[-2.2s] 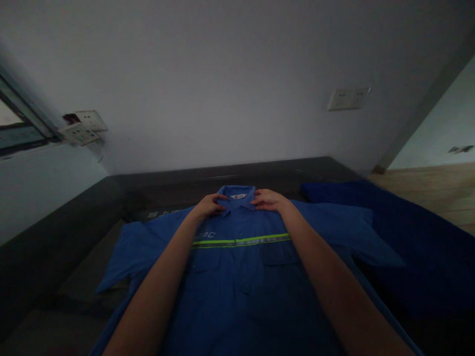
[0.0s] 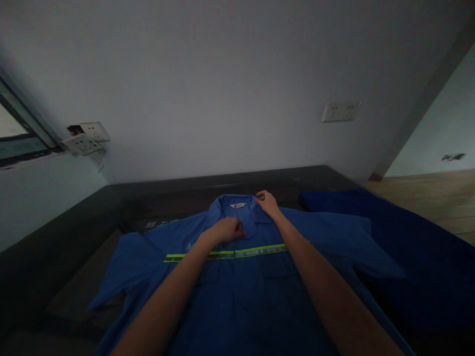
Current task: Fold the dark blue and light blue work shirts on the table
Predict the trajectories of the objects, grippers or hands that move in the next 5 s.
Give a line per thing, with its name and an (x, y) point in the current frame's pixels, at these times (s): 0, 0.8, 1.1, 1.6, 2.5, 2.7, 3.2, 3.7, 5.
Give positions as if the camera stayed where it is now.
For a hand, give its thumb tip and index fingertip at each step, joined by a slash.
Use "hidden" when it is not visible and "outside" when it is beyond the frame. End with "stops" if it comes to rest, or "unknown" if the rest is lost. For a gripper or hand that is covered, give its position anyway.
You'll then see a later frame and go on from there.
left hand: (244, 235)/(239, 236) (242, 225)/(238, 226) (222, 201)/(217, 196) (216, 201)/(216, 197) (222, 203)/(215, 201) (218, 204)/(214, 203) (215, 200)/(213, 202) (215, 204)/(213, 205) (215, 201)/(215, 199)
right hand: (257, 201)/(256, 196) (256, 194)/(254, 193) (246, 204)/(248, 194) (258, 196)/(254, 195) (254, 199)/(256, 195) (250, 201)/(256, 195) (258, 197)/(258, 197) (252, 199)/(251, 193) (258, 191)/(255, 189)

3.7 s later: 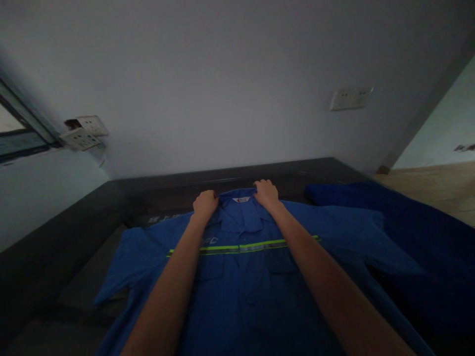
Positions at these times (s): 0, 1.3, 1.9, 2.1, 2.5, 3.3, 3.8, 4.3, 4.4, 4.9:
left hand: (218, 198)/(216, 199) (217, 195)/(217, 193) (221, 202)/(217, 196) (222, 202)/(218, 195) (218, 198)/(219, 199) (224, 200)/(220, 194) (225, 203)/(225, 196) (228, 206)/(228, 197) (228, 206)/(228, 197) (224, 203)/(221, 193)
right hand: (256, 193)/(254, 187) (262, 184)/(259, 182) (257, 197)/(252, 192) (254, 195)/(252, 188) (242, 191)/(237, 192) (228, 200)/(225, 198) (228, 199)/(225, 199) (233, 193)/(228, 191) (243, 185)/(238, 183) (236, 195)/(231, 195)

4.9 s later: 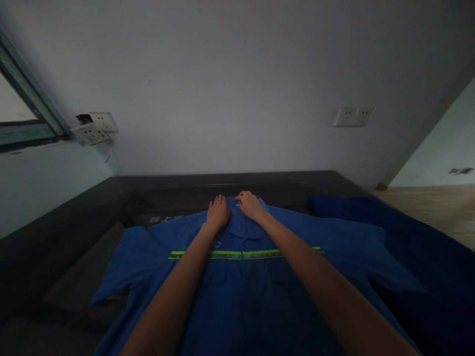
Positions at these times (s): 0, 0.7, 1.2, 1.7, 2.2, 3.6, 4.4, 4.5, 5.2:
light blue work shirt with reflective stripe: (248, 285) (249, 287) (249, 291) (249, 291) (246, 283) (245, 286) (245, 299) (245, 299) (245, 293)
left hand: (228, 208)/(225, 198) (236, 212)/(230, 201) (236, 212)/(231, 200) (235, 210)/(233, 202) (260, 231)/(261, 215) (260, 232)/(260, 218) (235, 219)/(229, 207) (235, 219)/(229, 207) (222, 210)/(217, 200)
right hand: (240, 201)/(235, 201) (257, 191)/(253, 185) (249, 213)/(256, 200) (263, 201)/(265, 192) (258, 199)/(253, 202) (252, 202)/(254, 195) (244, 219)/(258, 208) (243, 220)/(258, 208) (242, 213)/(252, 207)

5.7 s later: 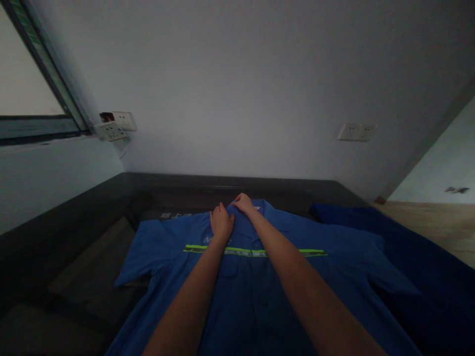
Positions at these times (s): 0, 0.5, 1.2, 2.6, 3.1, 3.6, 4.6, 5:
light blue work shirt with reflective stripe: (255, 283) (254, 284) (252, 285) (249, 286) (248, 290) (250, 302) (254, 297) (257, 310)
left hand: (231, 214)/(222, 203) (231, 213)/(223, 203) (233, 215)/(233, 206) (238, 213)/(236, 203) (241, 215)/(239, 205) (242, 215)/(238, 204) (241, 213)/(239, 203) (214, 208)/(214, 198)
right hand: (233, 205)/(235, 201) (230, 206)/(231, 201) (233, 203)/(231, 201) (266, 213)/(267, 205) (256, 217)/(265, 208) (252, 220)/(258, 209) (242, 247)/(241, 230) (242, 247)/(240, 231)

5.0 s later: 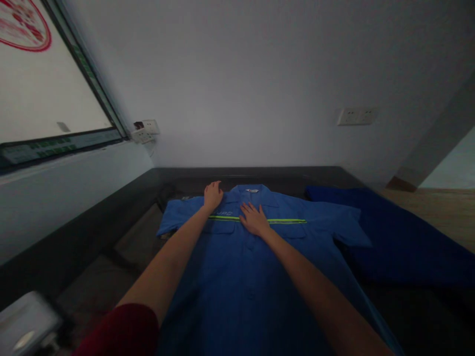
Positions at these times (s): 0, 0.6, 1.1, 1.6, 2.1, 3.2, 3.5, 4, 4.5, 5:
light blue work shirt with reflective stripe: (251, 260) (247, 266) (248, 262) (247, 263) (249, 265) (243, 254) (243, 254) (239, 254) (243, 255) (244, 258)
left hand: (219, 190)/(220, 183) (176, 211)/(168, 210) (179, 191)/(176, 190) (206, 202)/(205, 198) (196, 229)/(199, 218) (175, 234)/(182, 232) (176, 235)/(181, 230) (186, 237)/(194, 223) (192, 244)/(198, 230) (190, 245)/(197, 229)
right hand: (240, 217)/(240, 207) (196, 221)/(203, 203) (183, 225)/(200, 203) (196, 221)/(199, 205) (230, 200)/(227, 197) (202, 196)/(199, 196) (201, 195)/(199, 196) (202, 187)/(201, 188) (190, 211)/(196, 202) (190, 211)/(195, 201)

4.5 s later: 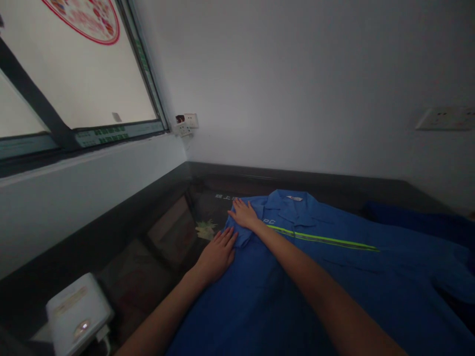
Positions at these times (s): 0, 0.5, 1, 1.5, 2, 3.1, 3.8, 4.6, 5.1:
light blue work shirt with reflective stripe: (290, 274) (292, 278) (295, 283) (295, 282) (295, 284) (296, 284) (293, 281) (289, 274) (288, 271)
left hand: (233, 251)/(240, 235) (232, 251)/(239, 234) (218, 239)/(217, 234) (216, 241)/(220, 234) (217, 239)/(219, 232) (219, 236)/(218, 235) (222, 242)/(227, 230) (223, 250)/(226, 237) (223, 249)/(226, 236)
right hand: (228, 212)/(233, 202) (228, 212)/(232, 201) (227, 221)/(228, 212) (224, 231)/(226, 220) (225, 235)/(227, 229) (227, 233)/(228, 235) (241, 202)/(239, 202) (236, 198)/(239, 196) (236, 197)/(234, 195)

